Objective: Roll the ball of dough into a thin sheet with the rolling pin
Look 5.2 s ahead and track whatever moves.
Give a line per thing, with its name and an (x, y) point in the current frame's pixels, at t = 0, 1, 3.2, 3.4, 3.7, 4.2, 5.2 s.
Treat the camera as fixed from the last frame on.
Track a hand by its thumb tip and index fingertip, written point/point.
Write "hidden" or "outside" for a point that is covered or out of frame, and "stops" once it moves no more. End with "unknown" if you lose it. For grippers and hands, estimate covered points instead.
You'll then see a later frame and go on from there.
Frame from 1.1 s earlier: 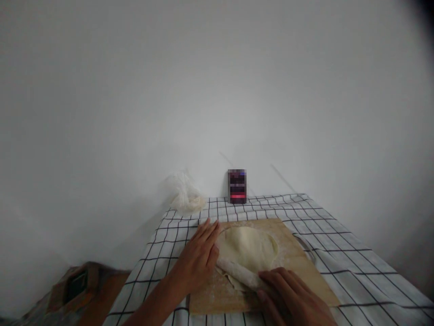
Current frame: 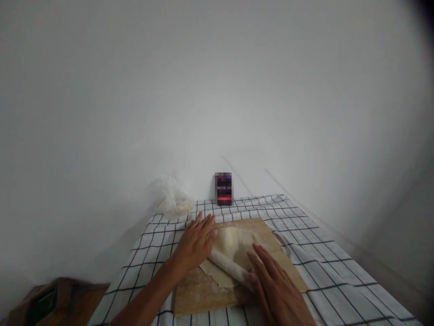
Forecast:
wooden rolling pin: (229, 267) (268, 294) hidden hidden (304, 254) (310, 255) (240, 253)
pale flattened dough: (231, 254) (230, 261) (229, 246) (233, 241) (203, 231) (229, 256) (236, 259)
left hand: (213, 233)/(215, 218) (227, 225)/(225, 229) (238, 263)/(240, 246) (239, 258)/(242, 246) (201, 216)/(200, 218) (245, 247)/(244, 247) (226, 249)/(230, 245)
right hand: (251, 278)/(247, 255) (297, 322)/(288, 306) unknown

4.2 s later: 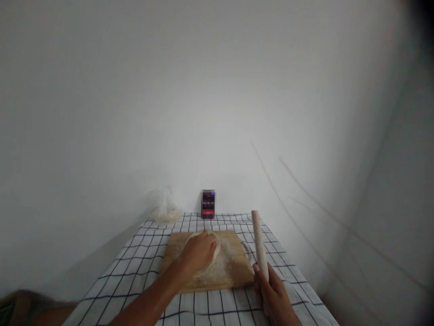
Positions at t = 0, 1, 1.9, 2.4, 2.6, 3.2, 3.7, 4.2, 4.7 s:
wooden rolling pin: (260, 253) (213, 249) (217, 245) (220, 249) (222, 251) (219, 246) (221, 248) (225, 261) (222, 250)
left hand: (217, 246)/(218, 248) (203, 243)/(207, 243) (205, 243)/(209, 230) (207, 246)/(212, 235) (209, 248)/(210, 234) (205, 242)/(206, 233) (207, 241)/(208, 231) (213, 263)/(214, 242) (213, 245)/(210, 233)
right hand: (255, 268)/(255, 276) (219, 240)/(236, 247) (224, 231)/(219, 226) (234, 236)/(228, 233) (236, 241)/(232, 238) (227, 230)/(222, 227) (232, 234)/(229, 229) (242, 261)/(238, 248) (232, 236)/(230, 232)

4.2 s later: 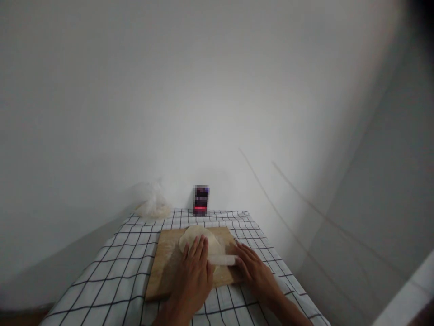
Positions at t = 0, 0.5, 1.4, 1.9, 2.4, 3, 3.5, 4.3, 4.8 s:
wooden rolling pin: (220, 260) (215, 248) (218, 251) (209, 250) (209, 243) (216, 244) (210, 238) (219, 244) (215, 240)
left hand: (208, 263)/(208, 241) (207, 244)/(203, 231) (210, 253)/(210, 233) (192, 256)/(200, 242) unknown
right hand: (237, 260)/(232, 246) (226, 233)/(222, 229) (232, 245)/(227, 240) (225, 231)/(231, 242) (217, 224)/(211, 219) (227, 229)/(220, 226) (215, 217)/(211, 217) (231, 232)/(226, 229) (222, 225)/(219, 223)

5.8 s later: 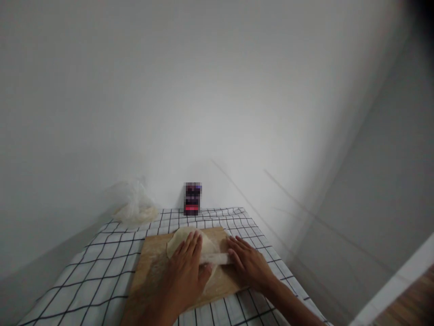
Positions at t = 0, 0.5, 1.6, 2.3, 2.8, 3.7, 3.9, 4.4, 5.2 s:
wooden rolling pin: (213, 259) (208, 245) (210, 272) (208, 245) (213, 252) (245, 217) (232, 207) (227, 209) (228, 210)
pale flattened dough: (193, 253) (201, 259) (197, 255) (198, 258) (194, 253) (197, 257) (196, 258) (191, 261) (157, 260)
left hand: (209, 264)/(202, 239) (201, 240)/(196, 226) (196, 261)/(198, 242) (197, 240)/(196, 225) (202, 247)/(200, 227) (195, 229)/(198, 232) (213, 230)/(211, 237) (209, 240)/(203, 240) (195, 236)/(179, 243)
right hand: (229, 252)/(225, 242) (215, 224)/(211, 219) (227, 294)/(224, 267) (215, 222)/(211, 222) (226, 239)/(221, 231) (249, 231)/(245, 242) (233, 217)/(231, 228) (229, 221)/(227, 231) (230, 220)/(227, 230)

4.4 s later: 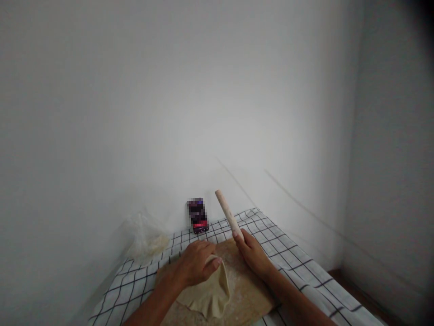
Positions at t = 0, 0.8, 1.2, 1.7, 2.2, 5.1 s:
wooden rolling pin: (231, 219) (232, 219) (232, 218) (232, 221) (232, 221) (251, 270)
pale flattened dough: (205, 288) (160, 297) (192, 289) (195, 276) (195, 275) (196, 286)
left hand: (220, 259)/(215, 259) (198, 260)/(181, 273) (217, 253)/(217, 257) (183, 315)/(187, 319) (214, 310)/(218, 310) unknown
right hand: (234, 232)/(237, 244) (235, 230)/(237, 242) (235, 230)/(237, 242) (235, 233)/(239, 245) (235, 233)/(239, 245) (266, 311)/(259, 282)

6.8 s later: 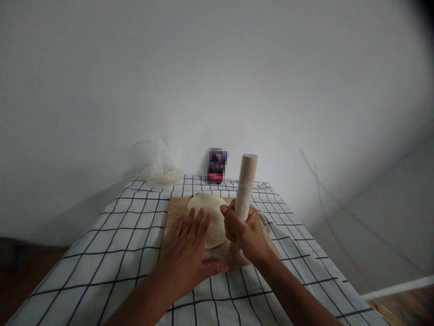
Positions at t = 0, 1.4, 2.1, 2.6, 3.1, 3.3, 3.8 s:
wooden rolling pin: (242, 205) (233, 200) (235, 200) (230, 198) (251, 174) (233, 199) (278, 204)
left hand: (224, 264)/(213, 214) (227, 272)/(211, 214) (224, 272)/(209, 214) (225, 270)/(210, 212) (225, 270)/(210, 212) (225, 271)/(211, 211) (232, 276)/(231, 236)
right hand: (221, 209)/(231, 222) (220, 188)/(233, 203) (221, 187)/(232, 202) (219, 186)/(228, 201) (227, 177)/(240, 194) (213, 190)/(223, 205) (256, 201)/(271, 215)

